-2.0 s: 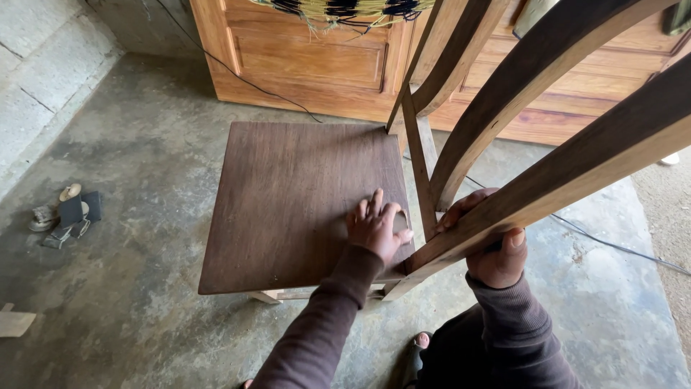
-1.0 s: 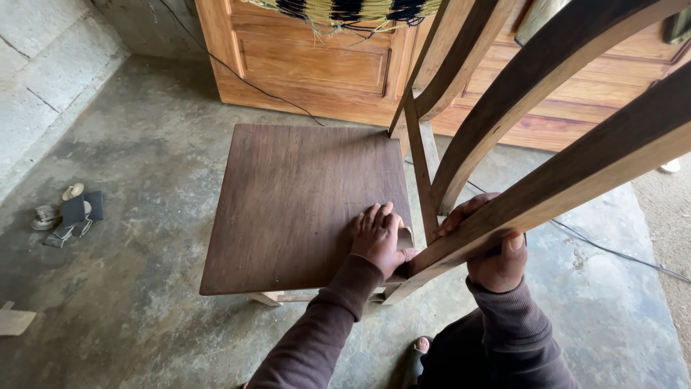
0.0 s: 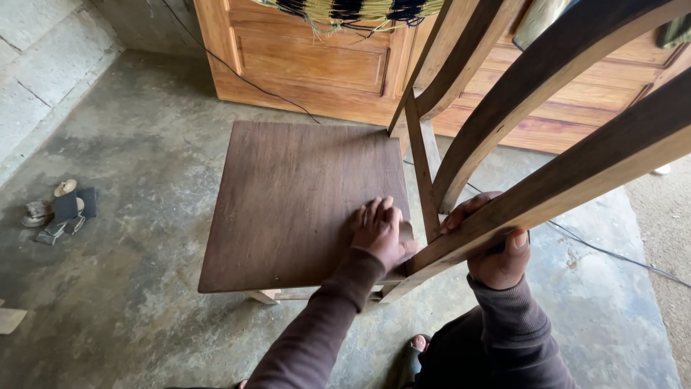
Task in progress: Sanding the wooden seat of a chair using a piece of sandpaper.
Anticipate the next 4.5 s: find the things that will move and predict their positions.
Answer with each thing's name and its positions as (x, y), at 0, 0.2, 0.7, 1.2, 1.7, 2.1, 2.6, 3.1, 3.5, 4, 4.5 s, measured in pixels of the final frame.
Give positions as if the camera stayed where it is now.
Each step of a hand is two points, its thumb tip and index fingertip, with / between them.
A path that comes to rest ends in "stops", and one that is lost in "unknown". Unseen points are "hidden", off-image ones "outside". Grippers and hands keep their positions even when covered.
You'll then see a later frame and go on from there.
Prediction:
worn folded sandpaper: (401, 230) (400, 233) (398, 236) (391, 223) (390, 222) (385, 224) (382, 244) (386, 255) (387, 256) (372, 241) (369, 231)
left hand: (418, 245)/(395, 209) (420, 248)/(395, 217) (414, 252)/(392, 219) (410, 239)/(385, 206) (408, 237)/(384, 207) (403, 240)/(380, 212) (401, 259)/(377, 231) (403, 270)/(381, 239) (406, 272)/(381, 242) (386, 252)/(365, 226) (384, 243)/(362, 216)

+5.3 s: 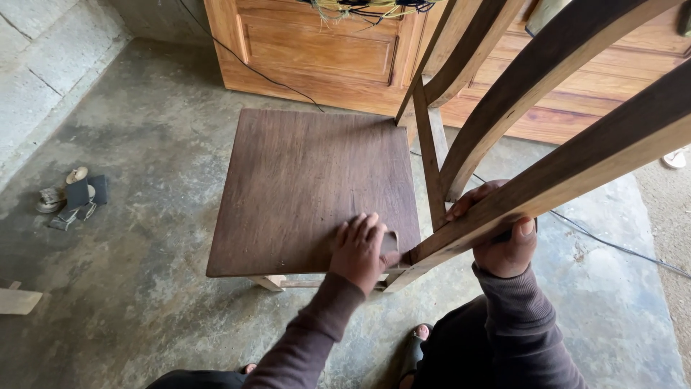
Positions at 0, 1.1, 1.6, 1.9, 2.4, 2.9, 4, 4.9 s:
worn folded sandpaper: (385, 241) (364, 239) (358, 235) (352, 222) (349, 243) (345, 239) (332, 244) (335, 220)
left hand: (401, 253)/(382, 225) (378, 251)/(357, 223) (372, 246)/(350, 218) (367, 232)/(347, 204) (363, 255)/(343, 227) (357, 249)/(338, 220) (377, 282)/(346, 234) (381, 250)/(352, 209)

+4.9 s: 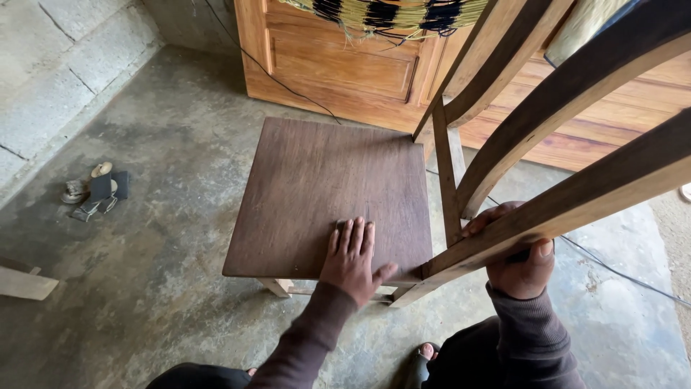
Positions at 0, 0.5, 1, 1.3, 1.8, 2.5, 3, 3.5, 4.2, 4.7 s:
worn folded sandpaper: (351, 230) (341, 226) (332, 239) (332, 239) (324, 225) (319, 232) (319, 223) (312, 242) (311, 232) (310, 248)
left hand: (395, 262)/(367, 220) (383, 256)/(357, 217) (372, 277)/(346, 231) (372, 275)/(345, 231) (366, 255)/(338, 217) (363, 262)/(332, 223) (361, 249)/(333, 214) (353, 274)/(327, 234) (352, 261)/(327, 224) (351, 283)/(325, 243)

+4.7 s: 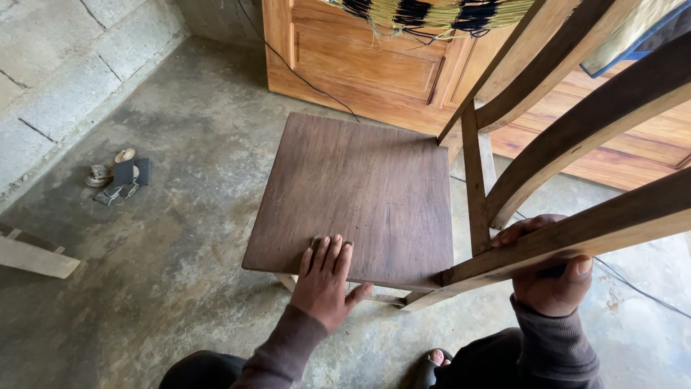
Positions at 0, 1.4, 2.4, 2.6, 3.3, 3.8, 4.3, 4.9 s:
worn folded sandpaper: (329, 246) (313, 238) (301, 244) (299, 241) (292, 251) (291, 246) (284, 253) (276, 249)
left hand: (370, 284)/(345, 242) (358, 280)/(329, 229) (348, 293)/(316, 235) (348, 289)/(315, 231) (336, 306)/(307, 244) (336, 302)/(307, 239) (330, 308)/(299, 244) (323, 301)/(291, 240)
right hand: (587, 263)/(537, 232) (588, 267)/(538, 238) (590, 267)/(539, 239) (592, 267)/(540, 239) (591, 266)/(542, 236) (592, 268)/(543, 236) (550, 234)/(536, 234) (583, 257)/(539, 242)

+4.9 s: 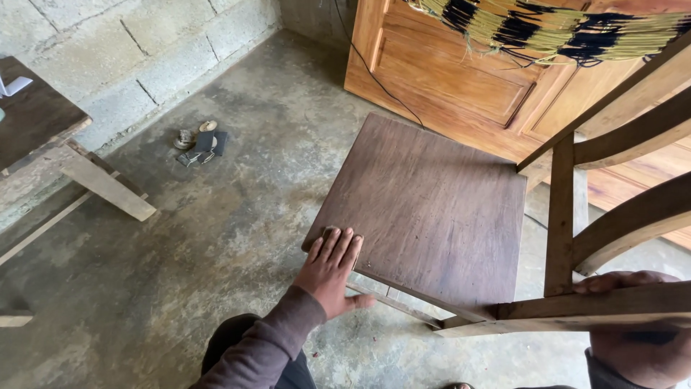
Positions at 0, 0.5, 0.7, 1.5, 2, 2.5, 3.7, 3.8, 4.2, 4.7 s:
worn folded sandpaper: (339, 240) (332, 240) (336, 224) (326, 233) (326, 232) (322, 237) (323, 223) (325, 228) (332, 223) (339, 223)
left hand: (374, 301)/(354, 236) (367, 296)/(347, 235) (371, 276)/(352, 217) (359, 290)/(342, 229) (358, 290)/(342, 227) (356, 294)/(337, 231) (360, 276)/(338, 216) (361, 283)/(339, 221) (367, 275)/(347, 216) (375, 277)/(355, 216)
right hand: outside/(632, 302) outside/(627, 300) (685, 330)/(629, 303) (689, 333)/(632, 299) outside/(636, 300) (656, 313)/(636, 294) (681, 325)/(634, 305) (665, 309)/(631, 300) (682, 335)/(635, 298) (682, 332)/(635, 297)

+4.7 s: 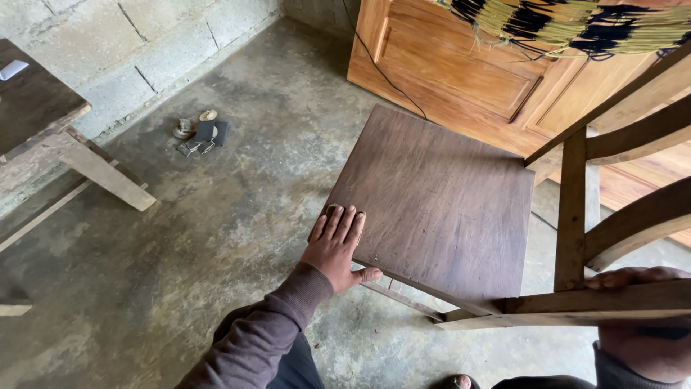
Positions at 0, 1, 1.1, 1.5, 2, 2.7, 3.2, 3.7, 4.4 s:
worn folded sandpaper: (342, 218) (341, 220) (346, 225) (362, 252) (366, 237) (359, 271) (366, 233) (356, 282) (363, 229)
wooden chair: (487, 207) (489, 210) (491, 213) (499, 220) (499, 219) (501, 220) (495, 220) stops
black sandpaper piece: (661, 332) (686, 332) outside hidden hidden hidden hidden outside outside
left hand: (379, 274)/(359, 211) (360, 233)/(341, 200) (363, 239)/(345, 206) (388, 281)/(367, 241) (390, 270)/(370, 221) (379, 309)/(363, 253) (388, 267)/(373, 220) (375, 325)/(362, 266) (383, 256)/(370, 212)
right hand: outside/(643, 297) (628, 296)/(678, 295) (639, 297)/outside outside outside/(675, 306) outside/(672, 305) outside outside (669, 329)/outside

